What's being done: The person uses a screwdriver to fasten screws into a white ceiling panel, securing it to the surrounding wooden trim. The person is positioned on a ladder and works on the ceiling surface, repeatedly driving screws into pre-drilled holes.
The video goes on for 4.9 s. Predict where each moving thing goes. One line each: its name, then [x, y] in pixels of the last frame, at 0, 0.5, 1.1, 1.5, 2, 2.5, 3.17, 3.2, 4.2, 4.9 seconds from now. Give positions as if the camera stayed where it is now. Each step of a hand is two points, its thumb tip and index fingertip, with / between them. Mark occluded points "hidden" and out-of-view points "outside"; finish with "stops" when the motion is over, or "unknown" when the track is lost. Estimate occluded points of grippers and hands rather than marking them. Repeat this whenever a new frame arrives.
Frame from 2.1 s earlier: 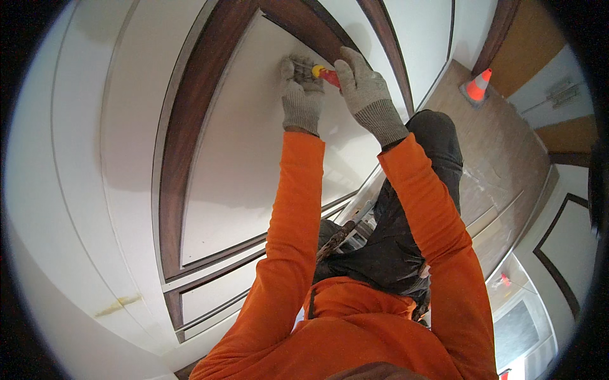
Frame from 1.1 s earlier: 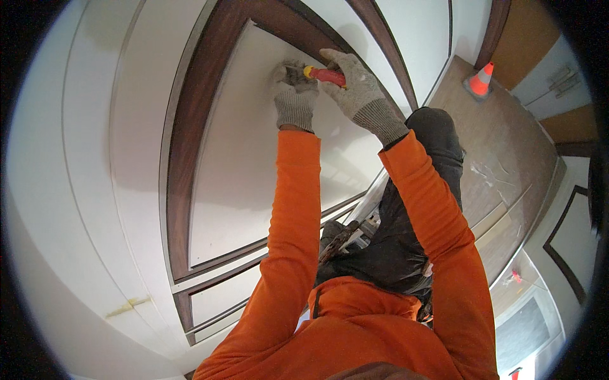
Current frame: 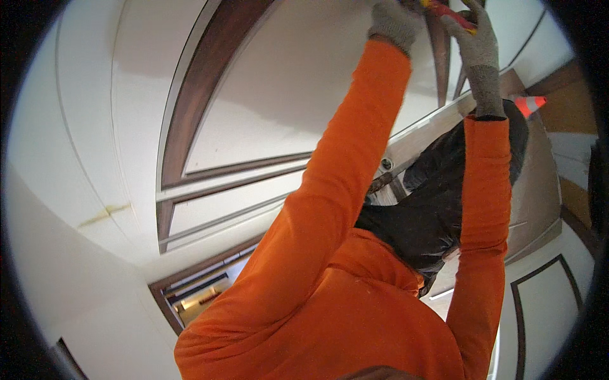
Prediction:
red and yellow screwdriver: [433, 6] [439, 2] [439, 8] [436, 7] [433, 6] [433, 4] [429, 5] [430, 6] [447, 2] [457, 4]
right hand: [451, 16]/outside [452, 9]/[474, 1] [455, 18]/outside [447, 14]/outside [451, 17]/outside [452, 12]/outside [451, 11]/[468, 1] [452, 13]/[471, 2] [471, 13]/[491, 6] [476, 18]/[495, 15]

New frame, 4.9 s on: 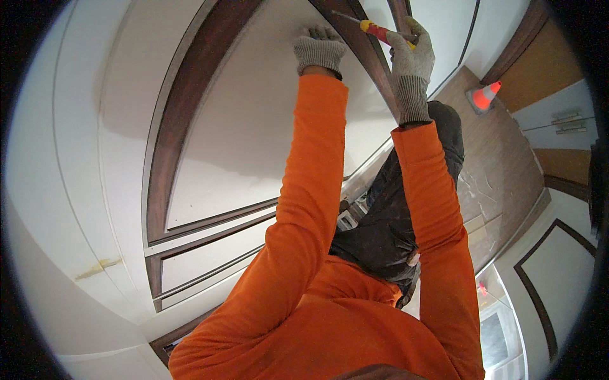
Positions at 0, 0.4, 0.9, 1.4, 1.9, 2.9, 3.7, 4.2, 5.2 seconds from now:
red and yellow screwdriver: [370, 28] [369, 26] [369, 28] [370, 26] [366, 25] [358, 29] [351, 30] [347, 33] [341, 31]
left hand: [304, 33]/[307, 26] [304, 31]/[311, 28] [304, 32]/[316, 32] [300, 34]/[311, 26] [300, 29]/[313, 27] [304, 29]/[314, 28] [306, 28]/[316, 28] [293, 28]/[301, 23] [295, 17]/[302, 15]
right hand: [388, 35]/[409, 23] [386, 33]/[405, 23] [386, 33]/[403, 25] [388, 33]/[402, 25] [385, 32]/[399, 27] [380, 34]/[391, 28] [375, 32]/[383, 28] [373, 35]/[371, 29] [351, 43]/[362, 34]

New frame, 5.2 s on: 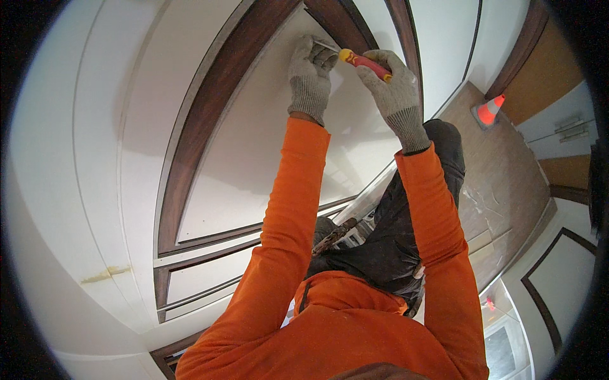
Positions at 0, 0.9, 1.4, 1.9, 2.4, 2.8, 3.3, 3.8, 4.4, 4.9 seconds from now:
red and yellow screwdriver: [350, 57] [347, 57] [346, 49] [347, 47] [347, 43] [345, 44] [348, 40] [346, 43] [344, 38] [341, 44]
left hand: [307, 42]/[314, 40] [311, 40]/[314, 34] [322, 36]/[320, 33] [324, 34]/[328, 28] [318, 34]/[331, 28] [317, 32]/[326, 29] [317, 29]/[327, 28] [319, 30]/[327, 29] [317, 26]/[325, 25] [315, 28]/[324, 28]
right hand: [360, 68]/[370, 59] [353, 71]/[368, 60] [352, 63]/[368, 49] [352, 60]/[368, 48] [355, 48]/[365, 52] [353, 56]/[371, 40] [351, 50]/[369, 48] [354, 50]/[368, 43] [358, 47]/[373, 35] [347, 50]/[362, 42]

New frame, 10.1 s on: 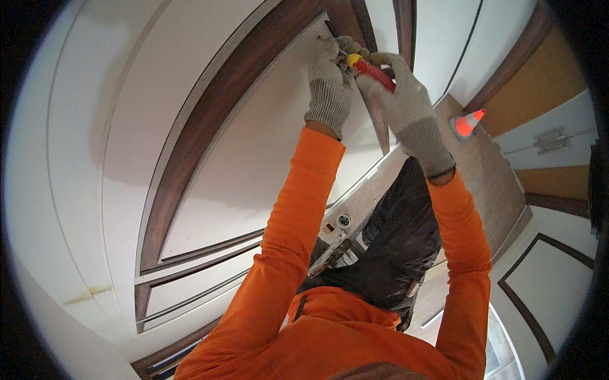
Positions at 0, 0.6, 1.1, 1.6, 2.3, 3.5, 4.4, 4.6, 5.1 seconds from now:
red and yellow screwdriver: [356, 62] [355, 61] [356, 61] [349, 59] [346, 62] [345, 58] [350, 66] [350, 64] [343, 63]
left hand: [333, 41]/[345, 41] [328, 41]/[343, 41] [330, 41]/[345, 41] [323, 41]/[336, 40] [326, 47]/[337, 46] [331, 53]/[340, 49] [329, 53]/[344, 53] [330, 54]/[342, 52] [320, 55]/[333, 54]
right hand: [372, 78]/[379, 58] [363, 78]/[373, 65] [361, 78]/[369, 63] [360, 84]/[369, 61] [359, 91]/[364, 63] [362, 87]/[364, 60] [358, 86]/[363, 64] [363, 80]/[361, 67] [356, 96]/[363, 71]

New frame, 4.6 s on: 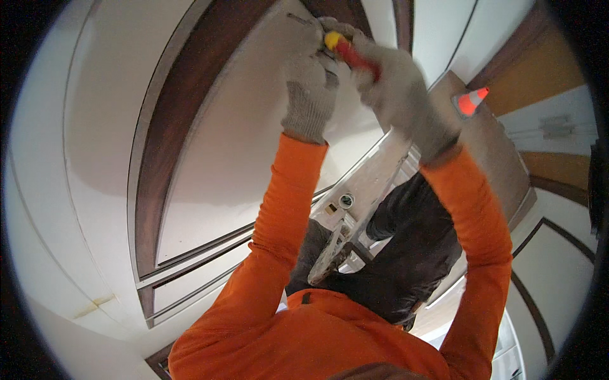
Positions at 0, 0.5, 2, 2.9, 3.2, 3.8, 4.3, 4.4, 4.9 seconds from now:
red and yellow screwdriver: [335, 42] [327, 41] [330, 40] [325, 44] [326, 47] [410, 24] [411, 26] [413, 29] [500, 162]
left hand: [310, 32]/[326, 28] [299, 34]/[315, 31] [314, 29]/[328, 31] [321, 46]/[339, 44] [298, 35]/[306, 32] [306, 60]/[297, 20] [308, 65]/[298, 25] [312, 66]/[297, 28] [344, 244]/[341, 228]
right hand: [352, 60]/[349, 45] [345, 81]/[351, 50] [343, 73]/[356, 55] [332, 67]/[330, 58] [367, 40]/[341, 50] [413, 28]/[397, 34] [416, 30]/[401, 36] [420, 32]/[405, 38] [498, 168]/[492, 177]

